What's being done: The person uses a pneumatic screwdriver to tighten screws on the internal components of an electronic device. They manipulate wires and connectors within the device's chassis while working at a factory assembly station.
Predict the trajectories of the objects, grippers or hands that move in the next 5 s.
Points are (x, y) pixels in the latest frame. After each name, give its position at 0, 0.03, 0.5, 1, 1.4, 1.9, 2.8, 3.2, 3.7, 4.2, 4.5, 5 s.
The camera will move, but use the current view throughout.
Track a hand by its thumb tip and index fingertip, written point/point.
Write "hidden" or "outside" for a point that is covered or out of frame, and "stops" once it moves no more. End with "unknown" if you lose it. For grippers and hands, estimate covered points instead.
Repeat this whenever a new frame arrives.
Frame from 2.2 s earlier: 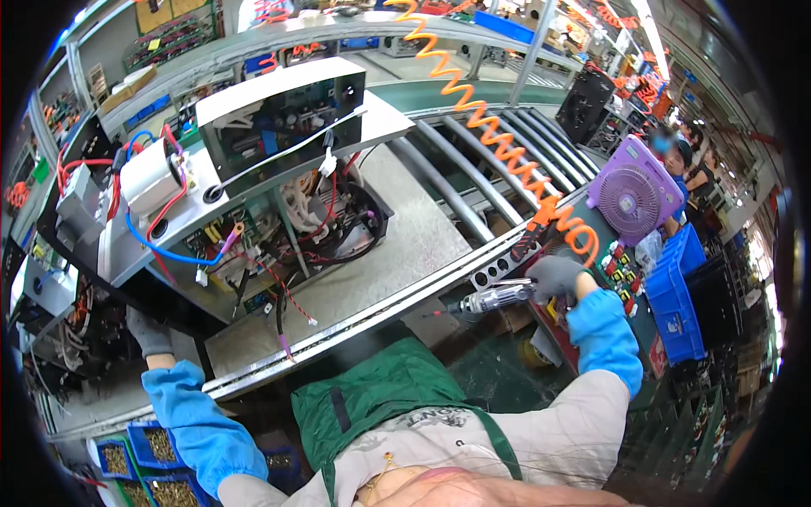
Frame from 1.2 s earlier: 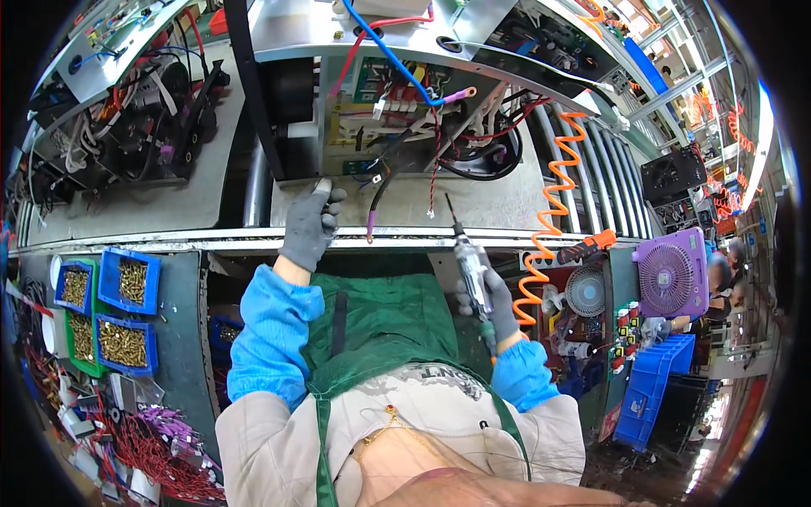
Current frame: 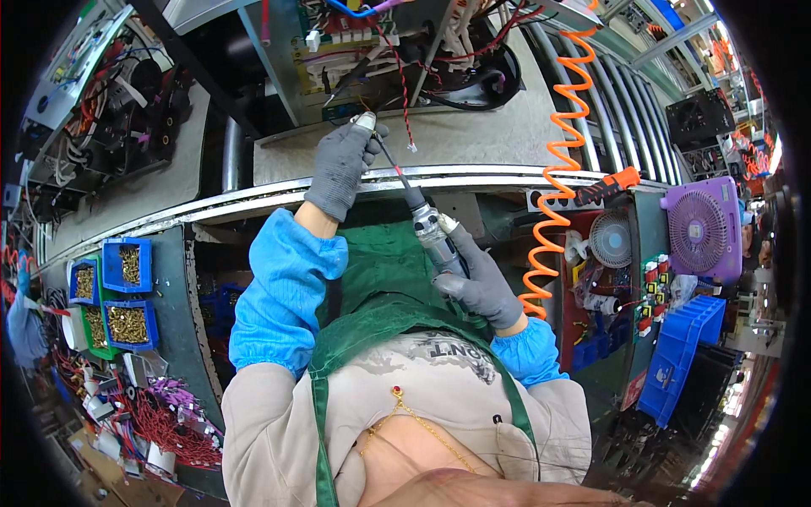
silver pneumatic screwdriver: (438, 245) (439, 246) (456, 237) (443, 144) (437, 143) (420, 140) (418, 197) (404, 199) (402, 200) (407, 204) (422, 200) (440, 143)
left hand: (370, 119)/(383, 131) (371, 118)/(383, 130) (354, 90)/(372, 94) (325, 58)/(327, 65) (323, 41)/(320, 55) (334, 46)/(323, 57) (309, 74)/(310, 78) (302, 72)/(305, 73) (310, 61)/(319, 75) (320, 61)/(325, 85) (311, 49)/(323, 78) (310, 50)/(306, 58)
right hand: (444, 284)/(444, 217) (443, 286)/(444, 217) (470, 261)/(460, 197) (446, 161)/(436, 100) (447, 142)/(434, 96) (454, 114)/(430, 84) (430, 218)/(418, 149) (415, 232)/(403, 153) (411, 236)/(400, 158) (415, 238)/(402, 163) (437, 235)/(425, 158) (446, 167)/(438, 106)

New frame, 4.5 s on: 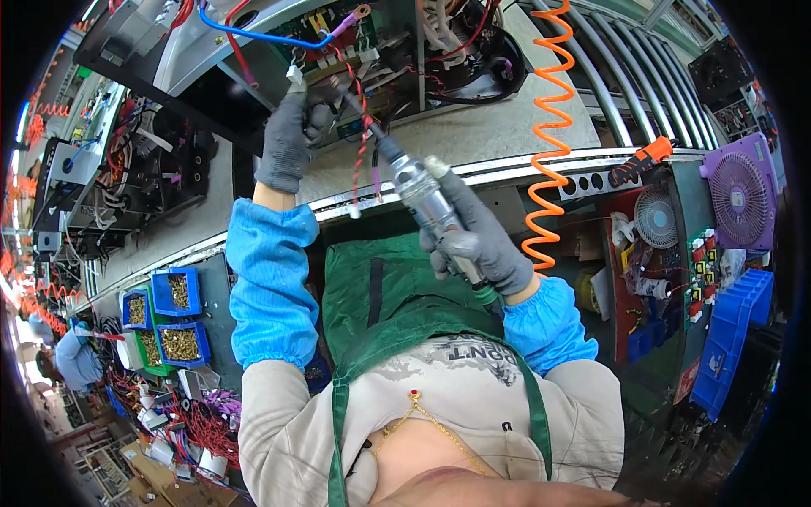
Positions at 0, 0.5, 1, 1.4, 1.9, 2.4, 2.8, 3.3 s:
silver pneumatic screwdriver: (430, 209) (439, 149) (419, 151) (421, 153) (431, 220) (414, 223) (431, 224) (459, 207)
left hand: (302, 80)/(321, 105) (307, 78)/(306, 86) (307, 91)/(303, 88) (310, 84)/(309, 79) (307, 106)/(317, 107) (298, 103)/(317, 111) (326, 95)/(343, 103) (385, 106)/(380, 111)
right hand: (445, 244)/(431, 165) (444, 173)/(435, 110) (429, 144)/(423, 103) (428, 148)/(427, 105) (444, 258)/(423, 178) (426, 263)/(405, 184) (454, 255)/(425, 181) (468, 233)/(462, 158)

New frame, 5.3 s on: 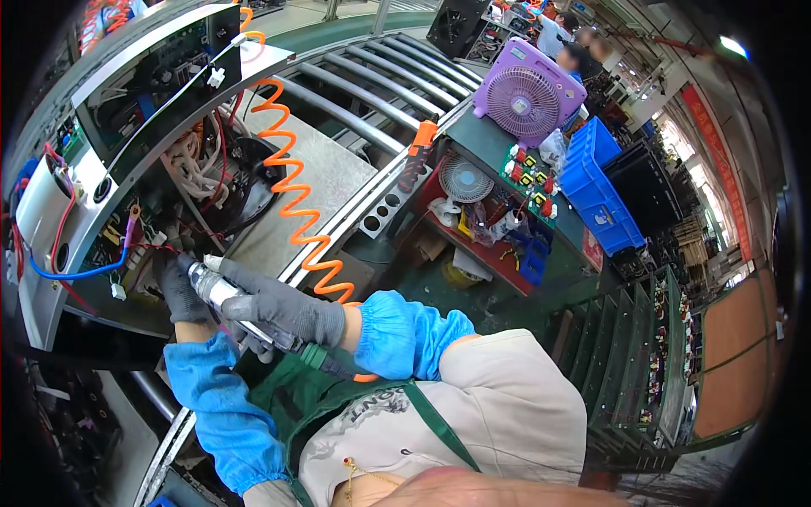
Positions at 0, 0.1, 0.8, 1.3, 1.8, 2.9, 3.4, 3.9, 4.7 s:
silver pneumatic screwdriver: (241, 307) (239, 308) (258, 337) (271, 337) (271, 340) (261, 337) (282, 329) (295, 328) (271, 340)
left hand: (180, 248)/(177, 235) (174, 249)/(174, 235) (154, 297)/(154, 287) (158, 282)/(160, 284) (152, 283)/(162, 276) (99, 286)/(90, 289) (195, 308)/(201, 304) (162, 291)/(169, 287) (165, 270)/(165, 267)
right hand: (231, 314)/(213, 262) (229, 316)/(212, 263) (269, 362)/(231, 309) (286, 352)/(249, 304) (293, 339)/(251, 301) (283, 347)/(239, 297) (303, 334)/(263, 289) (325, 338)/(276, 290) (303, 350)/(252, 298)

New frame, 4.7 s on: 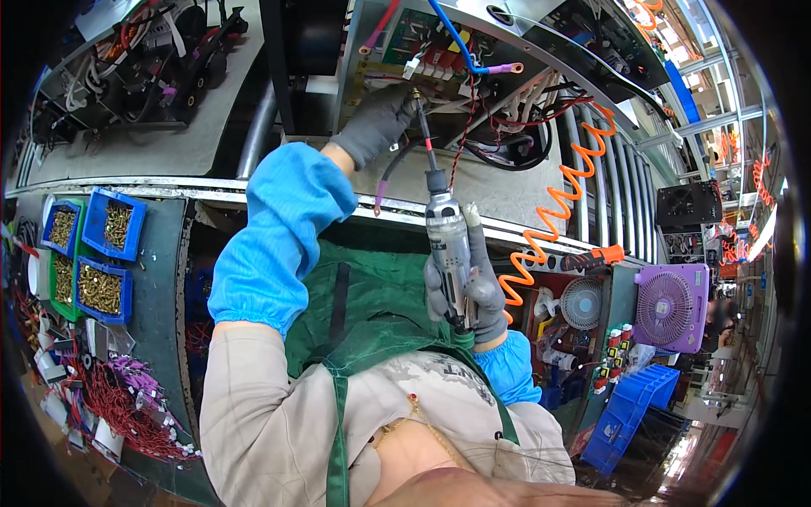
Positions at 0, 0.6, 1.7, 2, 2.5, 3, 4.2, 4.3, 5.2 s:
silver pneumatic screwdriver: (450, 250) (430, 216) (380, 199) (376, 196) (386, 202) (407, 258) (411, 260) (410, 260) (434, 265)
left hand: (419, 105)/(413, 101) (403, 93)/(399, 83) (383, 54)/(372, 31) (380, 49)/(371, 27) (399, 74)/(383, 46) (328, 154)/(333, 152) (373, 142)/(372, 162) (367, 141)/(370, 162) (365, 144)/(359, 136)
right hand: (481, 288)/(462, 208) (463, 235)/(442, 175) (407, 200)/(393, 160) (402, 193)/(389, 157) (401, 203)/(414, 151) (424, 287)/(416, 216) (439, 281)/(412, 230) (424, 284)/(411, 228) (458, 286)/(440, 226)

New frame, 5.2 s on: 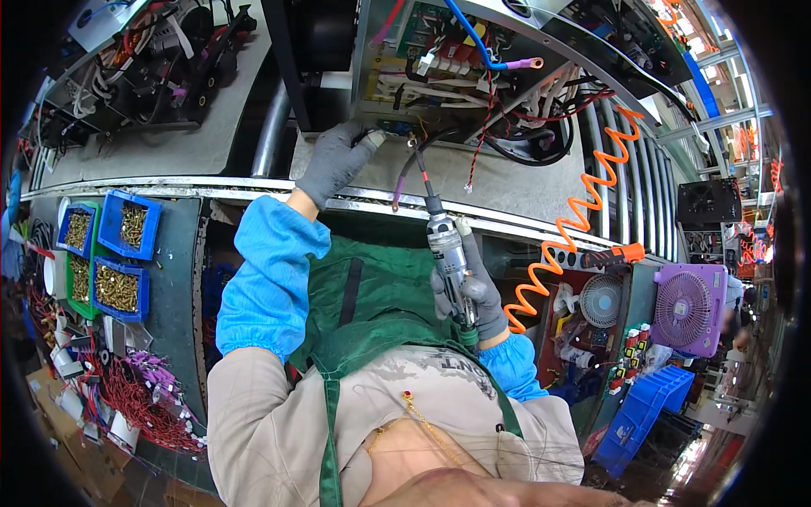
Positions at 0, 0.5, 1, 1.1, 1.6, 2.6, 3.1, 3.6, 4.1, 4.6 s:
silver pneumatic screwdriver: (450, 264) (434, 246) (425, 221) (425, 220) (417, 208) (399, 206) (428, 254) (438, 259) stops
left hand: (379, 139)/(373, 131) (383, 129)/(375, 124) (386, 117)/(385, 107) (388, 116)/(388, 106) (387, 100)/(385, 89) (384, 103)/(377, 96) (368, 160)/(368, 155) (375, 144)/(376, 149) (386, 149)/(392, 162) (386, 146)/(390, 158)
right hand: (473, 287)/(457, 223) (449, 261)/(440, 207) (431, 228)/(434, 183) (431, 227)/(434, 183) (418, 214)/(426, 163) (392, 206)/(408, 160) (439, 276)/(434, 219) (447, 280)/(443, 223) (442, 284)/(439, 223) (441, 287)/(439, 226)

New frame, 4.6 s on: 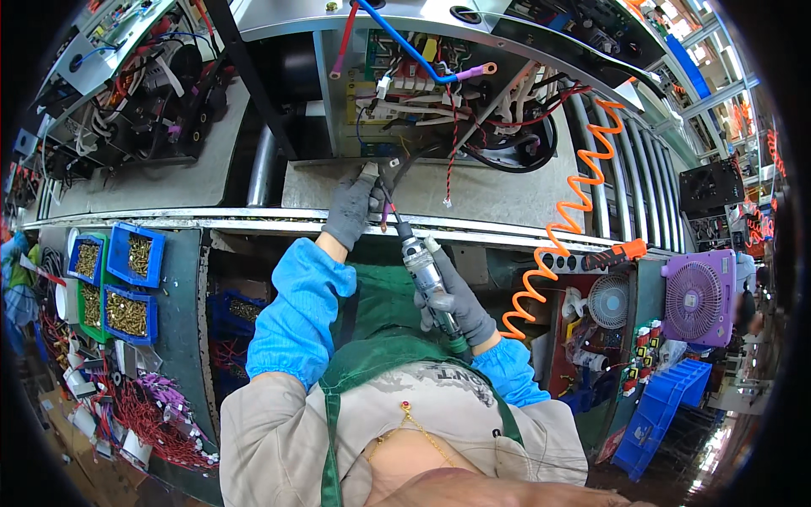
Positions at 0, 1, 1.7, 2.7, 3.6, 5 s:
silver pneumatic screwdriver: (428, 278) (463, 262) (458, 277) (432, 259) (422, 242) (427, 265)
left hand: (372, 168)/(377, 179) (405, 149)/(392, 156) (388, 152)/(386, 158) (371, 144)/(365, 144) (367, 137)/(364, 134) (344, 173)/(347, 171)
right hand: (431, 303)/(430, 242) (485, 290)/(470, 229) (477, 304)/(463, 242) (440, 283)/(436, 223) (424, 264)/(428, 206) (429, 281)/(427, 228)

